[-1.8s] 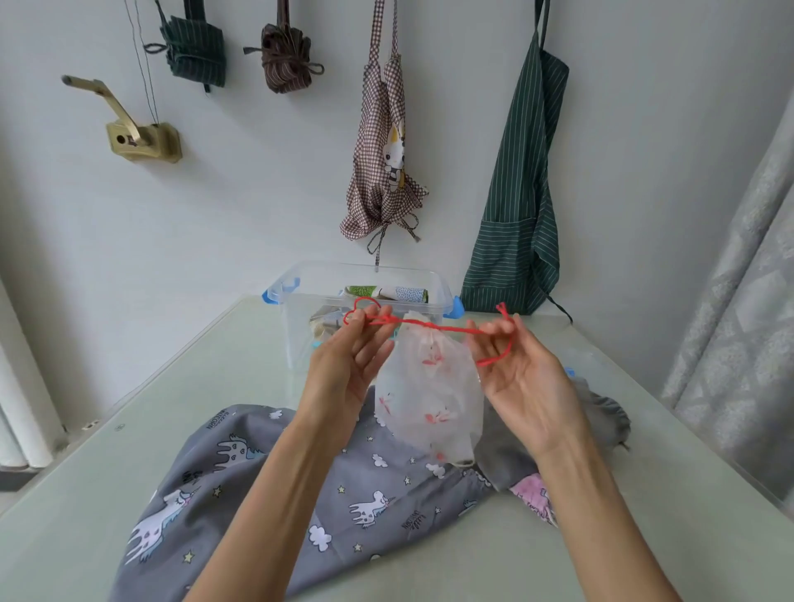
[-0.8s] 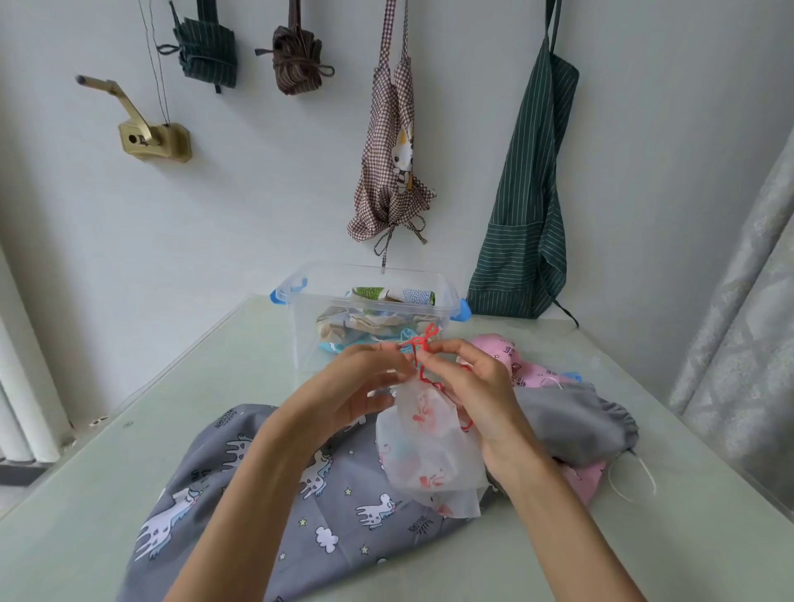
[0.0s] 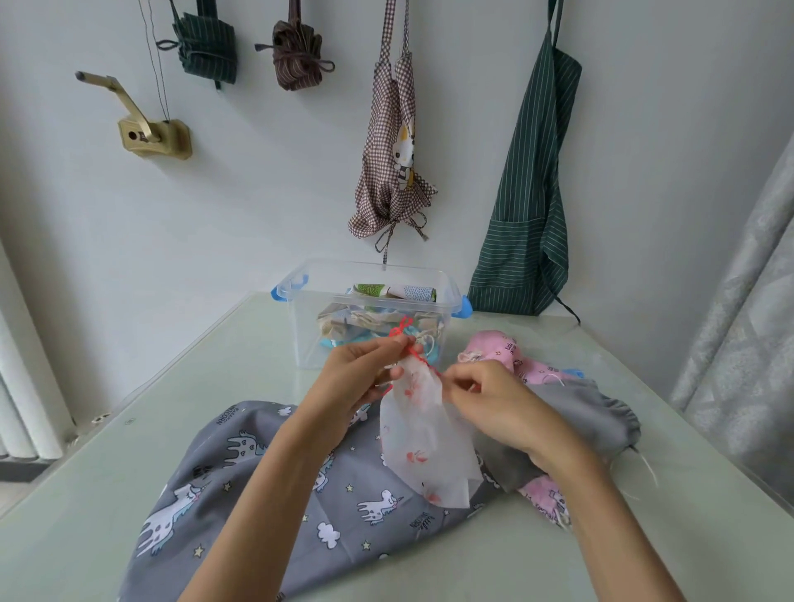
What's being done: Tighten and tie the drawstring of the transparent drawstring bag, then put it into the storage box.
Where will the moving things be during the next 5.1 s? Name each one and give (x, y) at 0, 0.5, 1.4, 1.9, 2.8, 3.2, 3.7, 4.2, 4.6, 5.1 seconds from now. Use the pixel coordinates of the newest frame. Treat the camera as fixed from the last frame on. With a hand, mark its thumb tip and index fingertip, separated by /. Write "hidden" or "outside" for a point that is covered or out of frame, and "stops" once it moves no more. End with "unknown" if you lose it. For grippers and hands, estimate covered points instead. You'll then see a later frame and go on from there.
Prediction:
transparent bag with red drawstring: (426, 434) (418, 433) (437, 490) (436, 468) (429, 432) (431, 432) (435, 430) (431, 429) (435, 427) (435, 419)
left hand: (408, 339)/(420, 346) (399, 336)/(410, 348) (476, 437)/(462, 475) (457, 403)/(459, 439) (433, 382)/(442, 374) (430, 388)/(436, 379) (436, 357)/(439, 347) (434, 349)/(434, 344) (435, 355)/(435, 345) (414, 344)/(415, 341)
right hand: (422, 371)/(432, 410) (414, 388)/(408, 391) (462, 337)/(432, 352) (439, 404)/(426, 390) (448, 378)/(436, 379) (431, 385)/(426, 379) (439, 375)/(438, 374) (437, 355)/(433, 351) (442, 352)/(440, 351) (466, 339)/(463, 337)

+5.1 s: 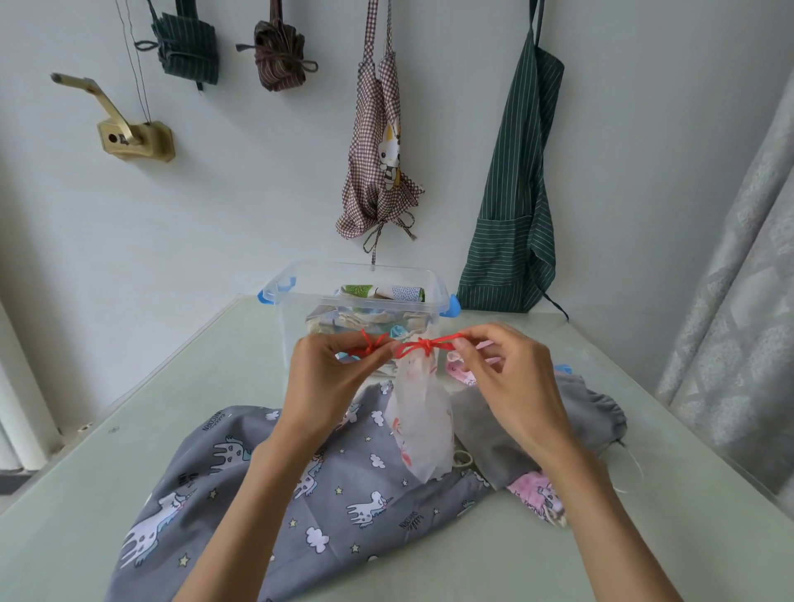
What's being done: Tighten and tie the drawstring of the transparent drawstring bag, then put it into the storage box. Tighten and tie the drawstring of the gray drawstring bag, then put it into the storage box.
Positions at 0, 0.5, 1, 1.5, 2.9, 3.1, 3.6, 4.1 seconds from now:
transparent bag with red drawstring: (421, 420) (414, 430) (402, 406) (403, 221) (371, 304) stops
gray unicorn-print drawstring bag: (316, 503) (316, 503) (316, 503) (316, 503) (293, 508) (293, 508) (299, 426) (301, 416)
left hand: (400, 345)/(400, 342) (397, 370)/(390, 379) (398, 365)/(401, 337) (353, 219)/(356, 213) (346, 488)/(333, 433) (305, 510)/(318, 456) (349, 414)/(360, 410) (384, 454)/(385, 448)
right hand: (452, 339)/(449, 336) (452, 376)/(451, 380) (422, 394)/(433, 343) (433, 253)/(453, 243) (440, 438)/(416, 415) (435, 472)/(419, 463) (450, 442)/(430, 434) (418, 424)/(420, 429)

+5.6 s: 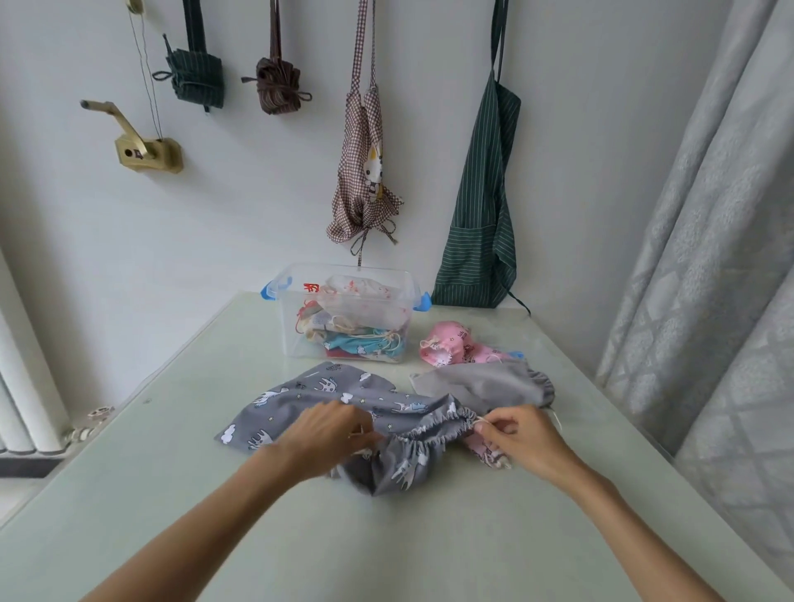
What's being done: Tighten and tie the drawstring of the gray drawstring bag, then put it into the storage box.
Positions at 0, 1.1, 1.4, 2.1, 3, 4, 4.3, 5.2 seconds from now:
gray unicorn-print drawstring bag: (347, 416) (326, 416) (322, 414) (322, 403) (335, 416) stops
left hand: (382, 434)/(361, 439) (350, 441)/(346, 463) (375, 406)/(376, 432) (347, 343)/(354, 341) (457, 422)/(446, 439) (425, 373)/(440, 389) (399, 351)/(411, 369) (402, 379)/(403, 365)
right hand: (477, 428)/(478, 439) (431, 441)/(428, 443) (411, 432)/(418, 449) (397, 367)/(398, 381) (433, 325)/(448, 362) (428, 339)/(427, 358) (499, 329)/(497, 338) (408, 364)/(397, 356)

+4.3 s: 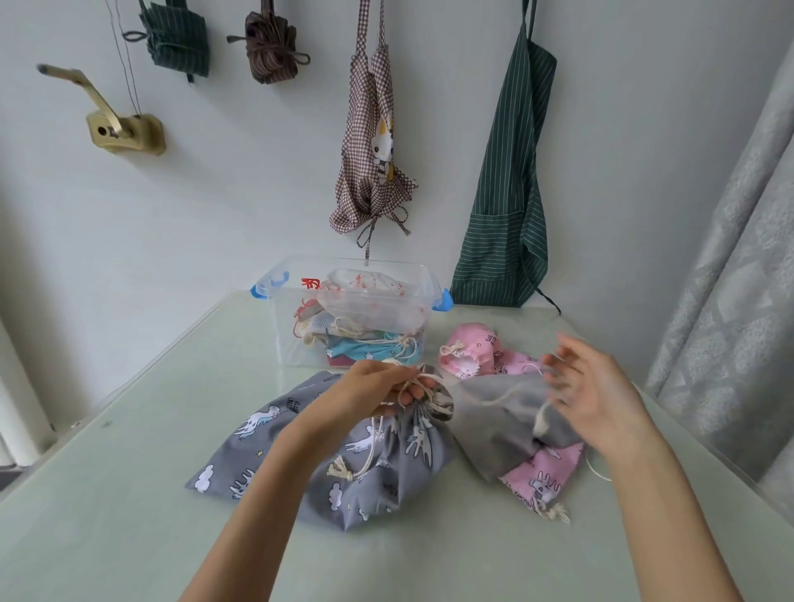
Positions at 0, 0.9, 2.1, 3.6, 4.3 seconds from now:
left hand: (420, 363)/(437, 388) (428, 404)/(428, 384) (441, 365)/(425, 375) (405, 356)/(406, 362) (386, 349)/(394, 364)
right hand: (549, 334)/(548, 346) (433, 383)/(419, 371) (454, 361)/(454, 368) (443, 375)/(419, 363) (448, 357)/(445, 363)

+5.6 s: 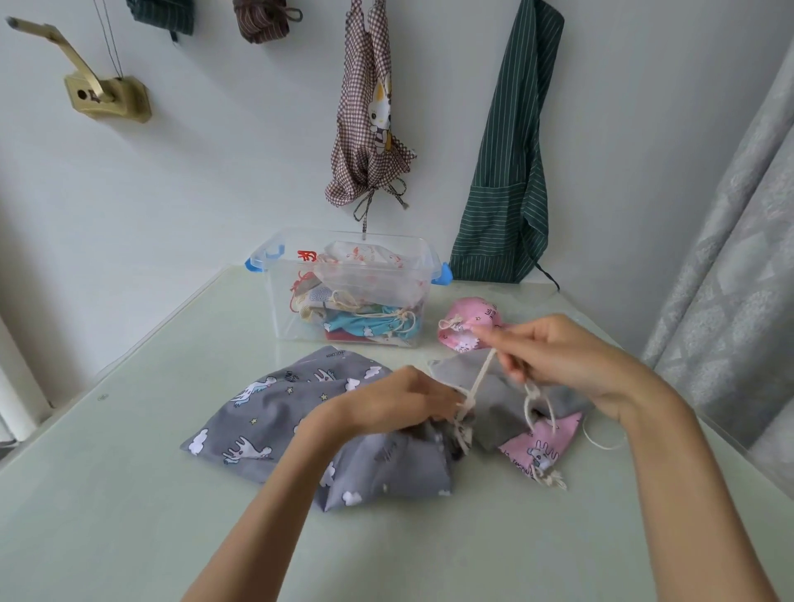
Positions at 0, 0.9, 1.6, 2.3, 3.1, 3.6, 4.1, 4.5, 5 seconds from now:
gray unicorn-print drawstring bag: (329, 428) (332, 426) (332, 425) (330, 420) (323, 409) (322, 408) (324, 406) stops
left hand: (463, 408)/(466, 416) (446, 349)/(459, 379) (438, 340)/(445, 372) (433, 370)/(437, 353) (415, 339)/(420, 326) (419, 328)/(412, 333) (424, 337)/(425, 333) (413, 326)/(403, 344) (424, 328)/(422, 342)
right hand: (467, 327)/(499, 375) (447, 345)/(442, 347) (436, 350)/(414, 336) (449, 334)/(442, 345) (423, 338)/(425, 347) (432, 326)/(424, 334) (430, 338)/(419, 338) (451, 331)/(449, 342) (464, 326)/(463, 328)

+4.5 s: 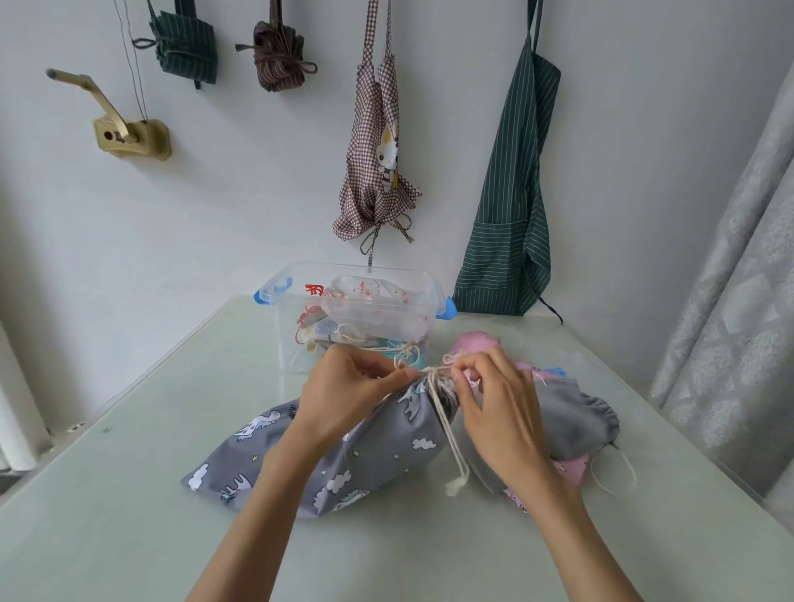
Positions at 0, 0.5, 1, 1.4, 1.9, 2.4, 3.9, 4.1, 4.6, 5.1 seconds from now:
gray unicorn-print drawstring bag: (329, 447) (334, 443) (330, 450) (334, 445) (324, 459) (293, 465) (380, 283) (361, 295) (364, 309) (364, 296)
left hand: (419, 366)/(409, 384) (430, 370)/(428, 383) (415, 382)/(404, 397) (427, 379)/(414, 395) (425, 391)/(407, 410) (284, 403)/(245, 401) (345, 283)/(359, 278) (358, 284)/(357, 285) (353, 288)/(345, 301) (418, 366)/(432, 361)
right hand: (456, 370)/(455, 382) (469, 366)/(469, 369) (457, 364)/(472, 408) (497, 331)/(489, 381) (481, 369)/(481, 417) (321, 461)/(323, 421) (417, 262)/(416, 263) (390, 290)/(382, 281) (388, 289)/(385, 300) (505, 381)/(501, 400)

